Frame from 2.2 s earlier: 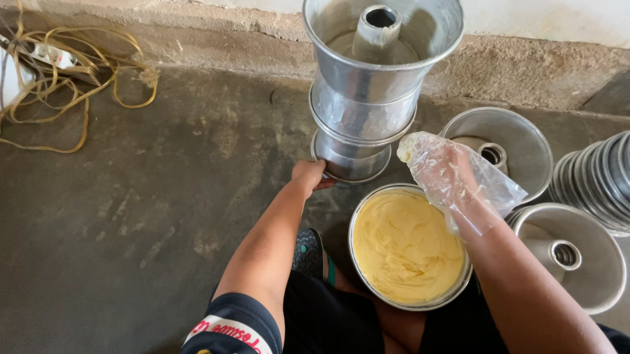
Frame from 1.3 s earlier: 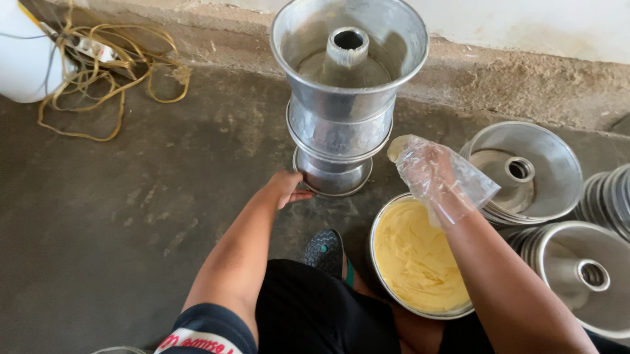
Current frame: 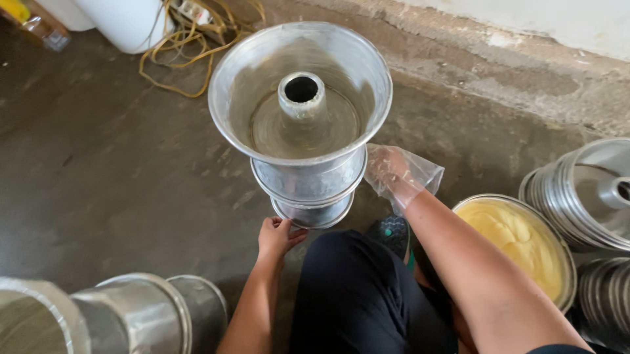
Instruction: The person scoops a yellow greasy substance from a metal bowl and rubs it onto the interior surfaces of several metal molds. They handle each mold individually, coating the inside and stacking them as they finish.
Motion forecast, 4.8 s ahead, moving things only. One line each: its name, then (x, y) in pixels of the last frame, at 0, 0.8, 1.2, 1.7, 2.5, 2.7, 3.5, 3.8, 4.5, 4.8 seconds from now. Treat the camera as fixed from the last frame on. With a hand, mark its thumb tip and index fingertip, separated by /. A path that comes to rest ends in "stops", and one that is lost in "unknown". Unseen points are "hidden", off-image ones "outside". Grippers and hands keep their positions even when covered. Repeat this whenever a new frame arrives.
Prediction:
tall stack of greased metal tube molds: (305, 133) (255, 179) (216, 196) (203, 201) (275, 209) stops
aluminum tube cake mold: (610, 193) (610, 193) (610, 193) (610, 193) (610, 193) (610, 193) (626, 179) outside outside outside
left hand: (288, 219)/(285, 220) (274, 265)/(270, 265) (263, 274)/(264, 276) (260, 278)/(262, 275) (417, 235)/(419, 232) (514, 188)/(530, 180) (567, 147)/(565, 138) (594, 154)/(580, 148) (600, 214)/(579, 212) (615, 311)/(595, 264)
right hand: (370, 159)/(367, 161) (308, 153)/(301, 151) (292, 178)/(292, 173) (292, 164)/(287, 165) (599, 208)/(571, 203) outside/(624, 214) outside outside (581, 250)/(559, 223) (583, 235)/(560, 212)

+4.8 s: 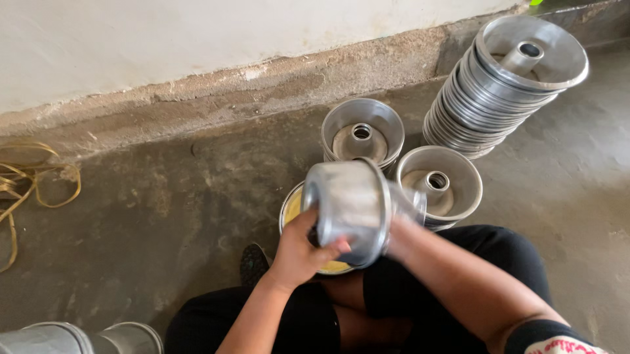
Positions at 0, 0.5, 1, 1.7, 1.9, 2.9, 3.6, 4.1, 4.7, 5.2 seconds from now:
aluminum tube cake mold: (346, 212) (321, 216) (319, 219) (344, 208) (322, 210) (275, 191) (296, 202) (293, 206) (297, 201) (297, 198)
left hand: (349, 246)/(336, 217) (321, 232)/(319, 206) (304, 211)/(314, 204) (342, 253)/(330, 211) (287, 202)/(313, 196) (215, 214)/(245, 188) (246, 215)/(273, 195) (252, 219)/(277, 207) (262, 209)/(282, 214) (300, 232)/(289, 205)
right hand: (331, 197)/(315, 189) (323, 212)/(310, 209) (327, 207)/(315, 209) (344, 194)/(328, 187) (323, 186)/(312, 189) (353, 185)/(345, 180) (307, 233)/(295, 226) (316, 209)/(307, 203) (307, 247)/(296, 244) (314, 245)/(306, 244)

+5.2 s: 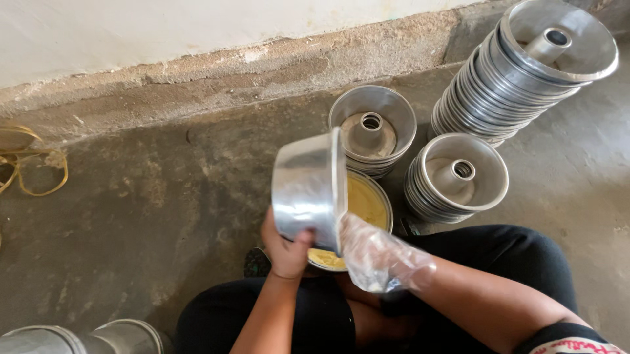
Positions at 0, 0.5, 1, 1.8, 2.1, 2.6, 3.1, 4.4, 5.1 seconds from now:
aluminum tube cake mold: (310, 191) (307, 202) (302, 178) (317, 216) (296, 199) (303, 206) (300, 200) (311, 191) (315, 220)
left hand: (311, 226)/(297, 197) (267, 213)/(282, 198) (283, 225)/(285, 199) (270, 205)/(296, 199) (243, 218)/(269, 197) (238, 203)/(272, 192) (245, 204)/(272, 189) (327, 247)/(288, 187) (279, 214)/(289, 202)
right hand: (324, 240)/(315, 239) (310, 240)/(302, 243) (322, 208)/(318, 211) (332, 179)/(323, 171) (312, 238)/(300, 229) (327, 206)/(317, 199) (318, 233)/(312, 225) (335, 211)/(306, 196) (338, 198)/(326, 183)

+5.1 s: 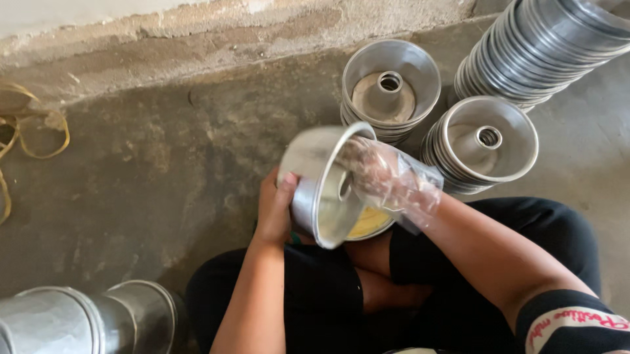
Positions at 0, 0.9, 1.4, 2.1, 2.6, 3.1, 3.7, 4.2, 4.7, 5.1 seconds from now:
aluminum tube cake mold: (327, 184) (372, 163) (345, 175) (318, 172) (292, 122) (249, 123) (263, 126) (265, 136) stops
aluminum tube cake mold: (391, 84) (391, 84) (391, 84) (391, 84) (391, 84) (391, 84) (391, 84) (391, 84) (384, 80) (379, 76)
left hand: (290, 175)/(299, 165) (353, 216)/(341, 175) (325, 201)/(328, 173) (250, 156)/(294, 146) (267, 156)/(283, 151) (223, 145)/(238, 140) (240, 160)/(243, 152) (239, 168)/(242, 165) (351, 88)/(329, 85) (332, 84)/(328, 80)
right hand: (351, 161)/(338, 145) (364, 142)/(345, 131) (363, 136)/(343, 130) (350, 146)/(337, 137) (332, 148)/(320, 136) (364, 121)/(348, 99) (339, 138)/(330, 127) (392, 67)/(387, 52) (462, 23)/(450, 11) (472, 17)/(456, 7)

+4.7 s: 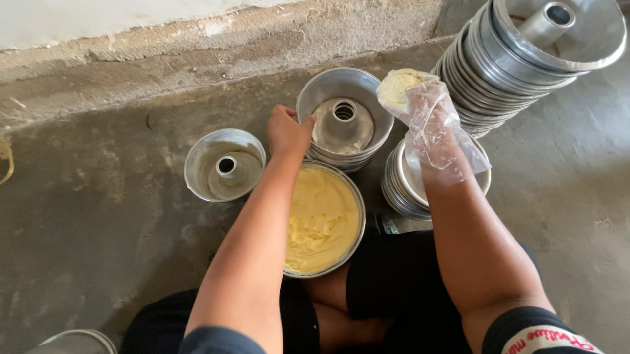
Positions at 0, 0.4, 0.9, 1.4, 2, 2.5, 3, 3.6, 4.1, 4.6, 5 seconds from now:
aluminum tube cake mold: (345, 112) (341, 107) (337, 135) (287, 186) (315, 199) (320, 203) (287, 205) (301, 202) (330, 199) (336, 203) (313, 208)
left hand: (313, 118)/(292, 114) (296, 113)/(292, 108) (314, 164)/(288, 148) (227, 187)/(271, 171) (283, 210)/(303, 186) (315, 248)/(302, 210) (262, 193)/(283, 183) (261, 189)/(295, 188) (312, 224)/(308, 196) (321, 260)/(306, 216) (317, 259)/(302, 213)
right hand: (408, 72)/(397, 58) (418, 65)/(403, 54) (395, 84)/(373, 77) (292, 181)/(277, 172) (317, 170)/(304, 160) (307, 182)/(289, 170) (302, 198)/(288, 187) (317, 195)/(301, 181) (331, 175)/(310, 166) (347, 170)/(322, 162) (339, 183)/(312, 173)

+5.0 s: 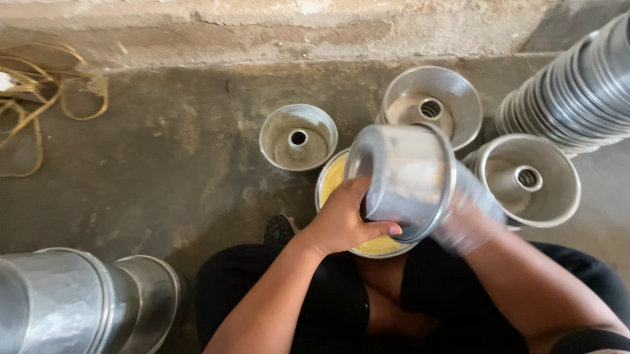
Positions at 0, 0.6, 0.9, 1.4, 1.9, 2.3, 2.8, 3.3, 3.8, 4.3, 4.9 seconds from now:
aluminum tube cake mold: (401, 182) (337, 136) (331, 134) (344, 146) (350, 152) (358, 171) (365, 158) (381, 151) (355, 160) (360, 166) (365, 203)
left hand: (397, 231)/(389, 185) (261, 145)/(296, 123) (253, 144)/(295, 120) (274, 146)/(309, 127) (297, 151)/(326, 147) (304, 139)/(332, 137) (312, 143)/(335, 141) (372, 188)/(358, 140) (310, 145)/(333, 142) (318, 167)/(339, 160) (329, 149)/(345, 161)
right hand: (426, 165)/(395, 153) (384, 170)/(368, 160) (432, 151)/(410, 139) (383, 166)/(369, 159) (347, 206)/(336, 196) (373, 162)/(361, 142) (362, 168)/(341, 157) (390, 181)/(384, 138) (374, 178)/(362, 165) (374, 168)/(363, 165) (389, 175)/(372, 158)

